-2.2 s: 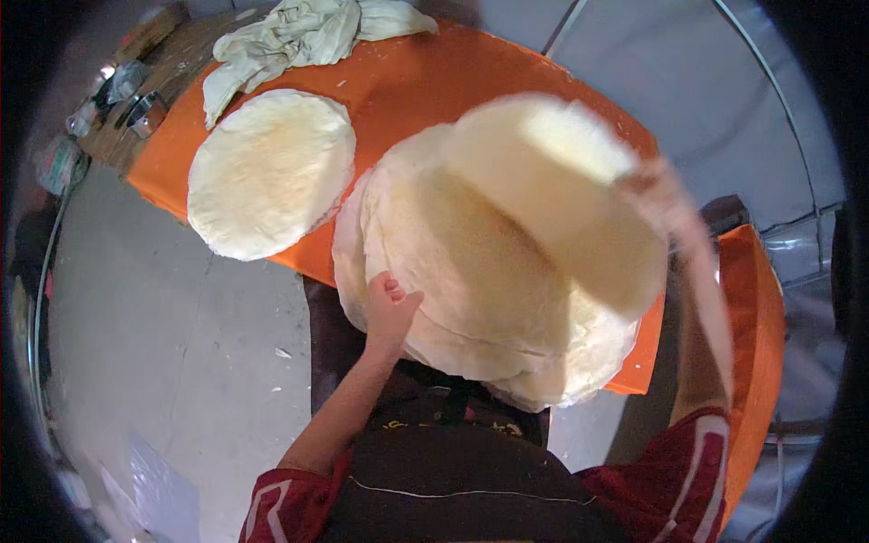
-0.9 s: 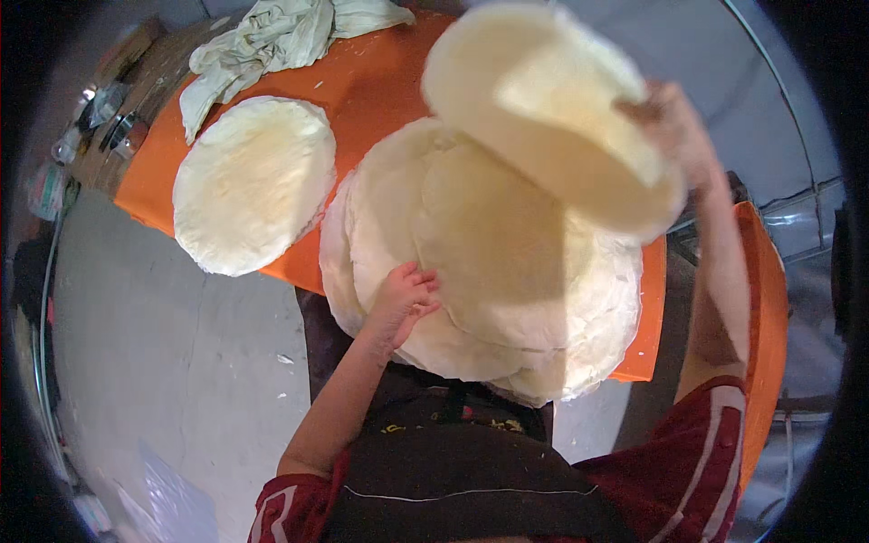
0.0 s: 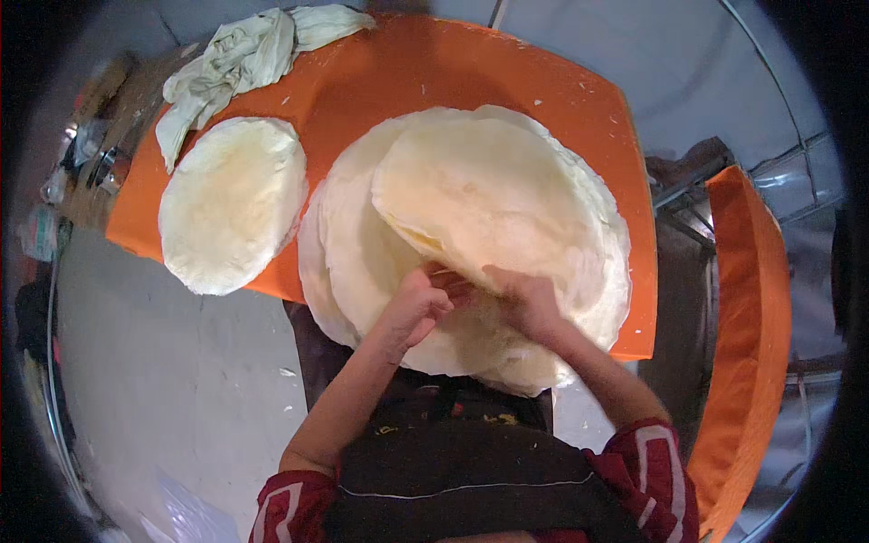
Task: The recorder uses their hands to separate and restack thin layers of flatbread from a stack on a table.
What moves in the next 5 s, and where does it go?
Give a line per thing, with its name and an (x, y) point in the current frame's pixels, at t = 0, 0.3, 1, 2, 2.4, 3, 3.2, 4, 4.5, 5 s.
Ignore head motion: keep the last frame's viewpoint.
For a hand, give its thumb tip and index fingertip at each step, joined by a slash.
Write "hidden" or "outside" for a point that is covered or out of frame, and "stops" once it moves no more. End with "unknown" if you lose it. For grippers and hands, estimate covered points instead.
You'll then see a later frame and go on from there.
bunch of thin flatbread sheets: (486, 204) (591, 91) (524, 204) (588, 82) (532, 189) (512, 221) (509, 223) (590, 73) (464, 253) (449, 246)
left hand: (445, 306)/(455, 260) (441, 295)/(445, 276) (460, 323)/(464, 296) (447, 309)/(441, 283) (431, 304)/(436, 285) (424, 303)/(426, 276) (433, 302)/(438, 268) (468, 246)/(461, 229) (385, 257)/(362, 245) (380, 282)/(368, 259)
right hand: (502, 294)/(500, 270) (657, 85)/(654, 74) (555, 285)/(542, 262) (643, 162)/(632, 141) (568, 251)/(563, 235) (502, 327)/(499, 297) (499, 316)/(500, 281) (694, 36)/(690, 26) (567, 231)/(562, 227) (550, 233)/(557, 228)

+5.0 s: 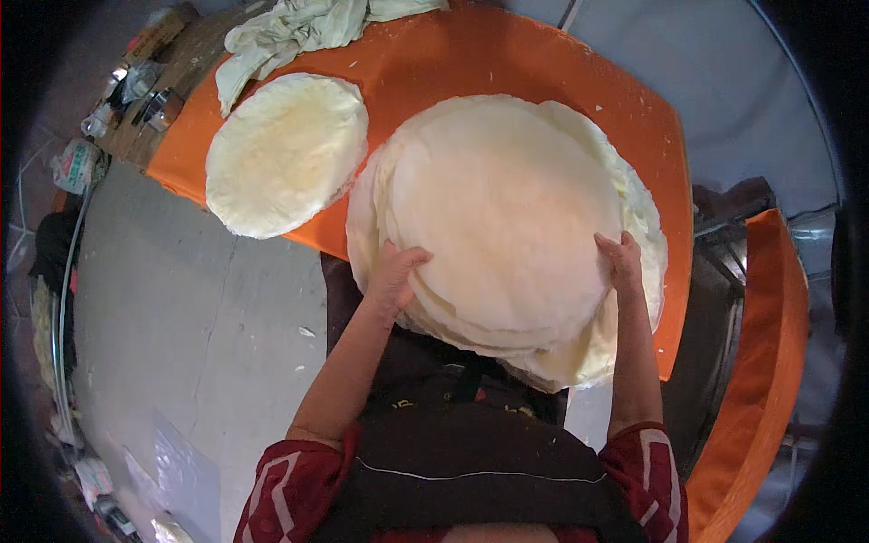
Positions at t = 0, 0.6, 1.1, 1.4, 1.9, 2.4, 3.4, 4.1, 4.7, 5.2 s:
bunch of thin flatbread sheets: (500, 228) (513, 228) (517, 227) (520, 219) (522, 216) (513, 206) (283, 153) (293, 142) stops
bunch of thin flatbread sheets: hidden hidden hidden hidden hidden hidden hidden (483, 232) (514, 211) (566, 132)
left hand: (428, 249)/(419, 226) (442, 286)/(434, 232) (441, 274)/(439, 227) (443, 239)/(439, 218) (439, 250)/(434, 226) (437, 201)/(424, 186) (235, 209)/(211, 212) (348, 266)/(346, 257) (452, 290)/(445, 255) (394, 271)/(381, 260)
right hand: (598, 235)/(605, 233) (463, 303)/(478, 253) (484, 319)/(492, 280) (480, 294)/(482, 261) (590, 283)/(578, 276) (604, 266)/(607, 253) (371, 123)/(384, 110) (456, 334)/(471, 257) (526, 260)/(526, 235) (556, 226)/(537, 190)

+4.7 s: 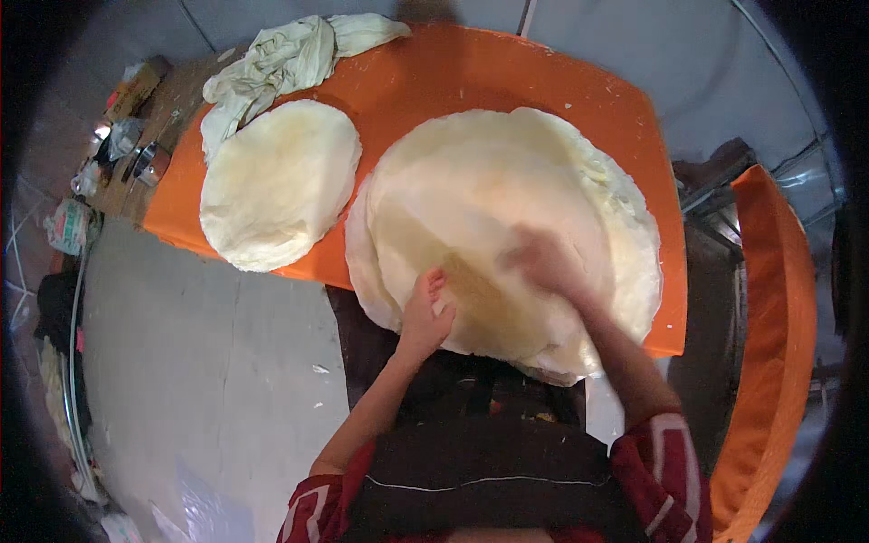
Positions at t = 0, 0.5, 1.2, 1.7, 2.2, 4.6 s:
bunch of thin flatbread sheets: (496, 217) (528, 133) (582, 139) (567, 221) (571, 256) (572, 85)
left hand: (451, 303)/(438, 271) (392, 294)/(379, 286) (445, 289)/(444, 284) (473, 289)/(470, 282) (513, 308)/(524, 314) (475, 248)/(476, 245)
right hand: (515, 262)/(512, 238) (535, 222)/(511, 192) (640, 153)/(633, 133) (597, 294)/(582, 271) (578, 337)/(576, 313) (641, 115)/(625, 90)

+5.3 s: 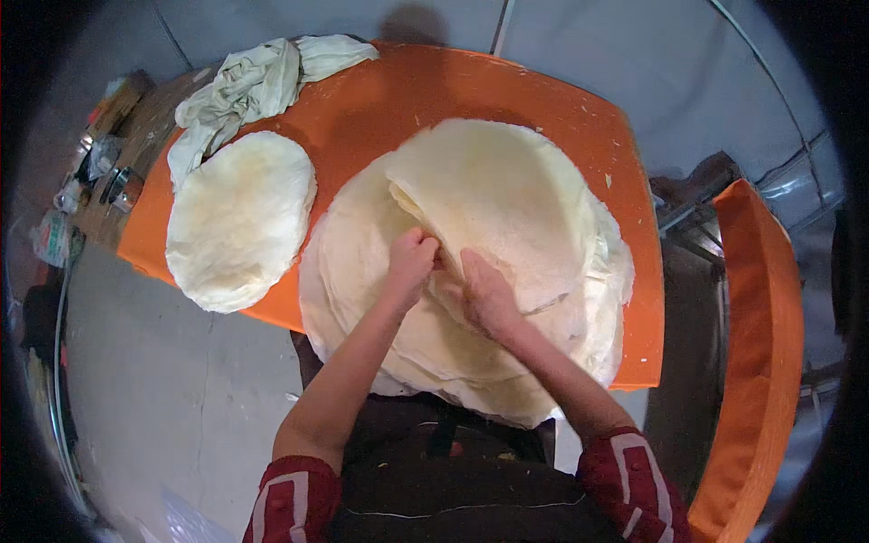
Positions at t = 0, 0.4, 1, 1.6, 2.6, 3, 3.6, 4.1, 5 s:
bunch of thin flatbread sheets: (489, 210) (540, 118) (508, 229) (577, 179) (685, 114) (652, 31) (466, 266) (532, 168) (463, 265)
left hand: (435, 238)/(440, 237) (433, 292)/(435, 291) (468, 327)/(487, 281) (481, 287)/(487, 284) (414, 288)/(418, 282) (401, 307)/(409, 305) (392, 314)/(424, 305) (451, 296)/(468, 278) (392, 312)/(364, 285)
right hand: (472, 279)/(465, 249) (600, 144)/(596, 130) (491, 306)/(499, 273) (635, 165)/(629, 154) (768, 98)/(764, 101) (692, 120)/(674, 88) (480, 361)/(468, 335) (708, 170)/(688, 153) (563, 277)/(570, 259)

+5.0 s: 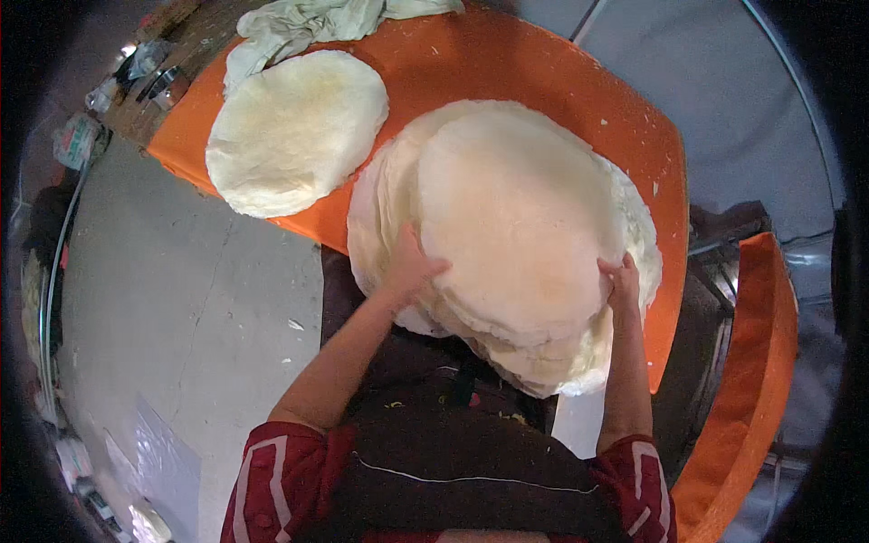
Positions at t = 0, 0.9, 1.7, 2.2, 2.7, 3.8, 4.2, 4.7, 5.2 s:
bunch of thin flatbread sheets: (516, 224) (527, 243) (539, 227) (282, 99) (292, 131) stops
bunch of thin flatbread sheets: hidden hidden hidden hidden hidden (519, 232) (519, 225) (708, 167) (654, 194)
left hand: (440, 252)/(417, 220) (423, 209)/(404, 178) (467, 214)/(451, 179) (218, 127)/(207, 117) (263, 214)/(262, 207) (467, 287)/(469, 267) (460, 269)/(457, 259) (438, 259)/(441, 250) (445, 243)/(447, 221)
right hand: (601, 262)/(610, 248) (603, 278)/(608, 272) (614, 274)/(625, 254) (389, 68)/(395, 57) (481, 155)/(502, 116) (481, 311)/(491, 289) (517, 260)/(518, 254) (750, 116)/(746, 113) (613, 211)/(608, 207)

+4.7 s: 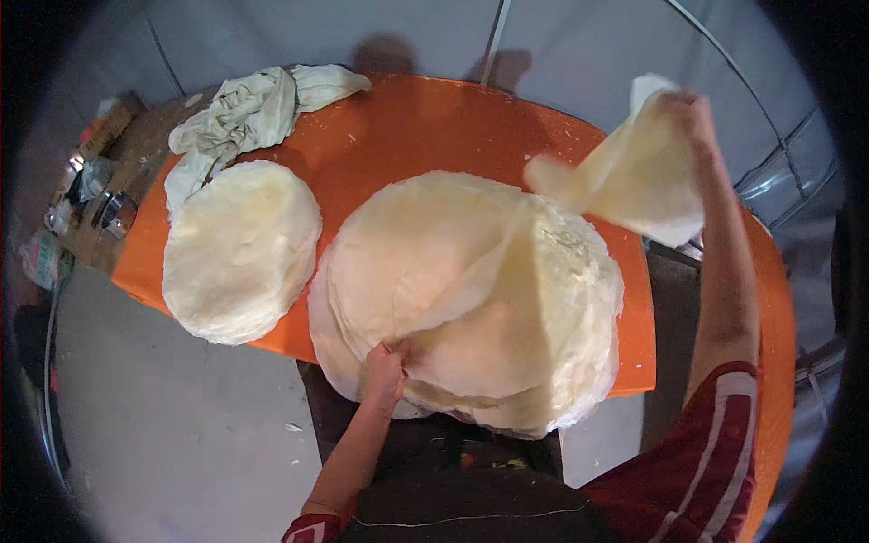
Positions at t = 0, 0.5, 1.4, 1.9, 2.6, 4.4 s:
bunch of thin flatbread sheets: (635, 170) (586, 224) (468, 295) (544, 218) (488, 308) (595, 20)
left hand: (404, 344)/(405, 334) (405, 331)/(401, 310) (361, 330)/(409, 324) (414, 362)/(417, 360) (467, 392)/(472, 353) (419, 347)/(406, 321)
right hand: (664, 101)/(659, 100) (551, 255)/(545, 252) (432, 377)/(430, 347) (576, 239)/(556, 208) (485, 383)/(486, 349) unknown

